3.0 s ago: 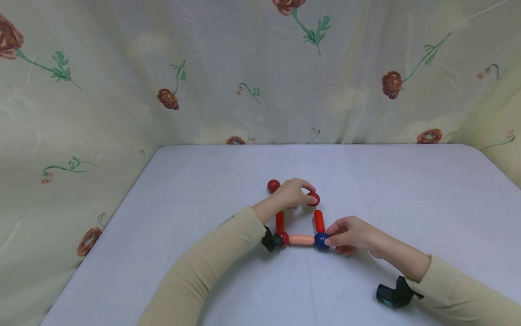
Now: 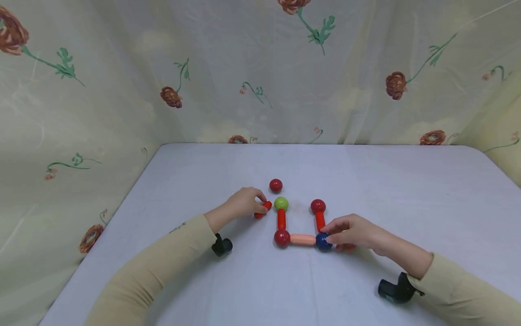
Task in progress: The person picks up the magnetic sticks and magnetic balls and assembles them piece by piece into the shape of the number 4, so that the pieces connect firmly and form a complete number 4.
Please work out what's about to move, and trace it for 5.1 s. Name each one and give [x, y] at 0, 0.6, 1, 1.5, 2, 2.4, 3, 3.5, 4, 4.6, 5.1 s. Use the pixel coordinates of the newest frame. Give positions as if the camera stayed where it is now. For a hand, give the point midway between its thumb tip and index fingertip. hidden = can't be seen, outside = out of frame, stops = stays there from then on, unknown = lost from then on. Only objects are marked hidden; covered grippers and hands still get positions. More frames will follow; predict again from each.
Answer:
red magnetic stick: [263, 210] [258, 224] [266, 229] [287, 247] [309, 265] [313, 272] [314, 277] [316, 272] [323, 270] [327, 264] [327, 265]
left hand: [271, 205] [266, 218] [273, 223] [292, 238] [313, 254] [317, 261] [321, 275] [324, 271] [331, 268] [333, 265] [333, 264]

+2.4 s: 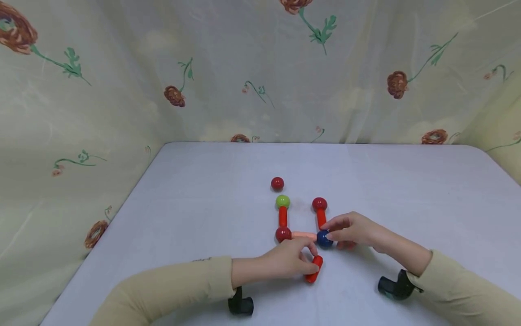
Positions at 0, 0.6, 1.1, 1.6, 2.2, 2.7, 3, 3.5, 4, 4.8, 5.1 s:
red magnetic stick: [314, 269] [315, 274] [317, 269] [324, 266] [328, 261] [328, 261] [328, 261] [327, 257] stops
left hand: [318, 258] [322, 272] [325, 268] [332, 265] [334, 262] [334, 262] [332, 260] [309, 203] [282, 176] [284, 183] [283, 183]

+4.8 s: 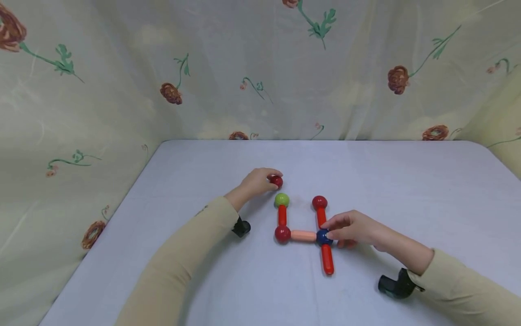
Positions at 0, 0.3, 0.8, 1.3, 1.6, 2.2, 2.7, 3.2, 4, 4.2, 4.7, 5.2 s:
red magnetic ball: [276, 182] [274, 182] [275, 180] [279, 196] [284, 210] [299, 244] [311, 268] [315, 273] [322, 279] stops
left hand: [283, 181] [282, 181] [283, 180] [287, 195] [292, 208] [307, 240] [316, 263] [318, 269] [325, 273] [326, 272] [314, 245] unknown

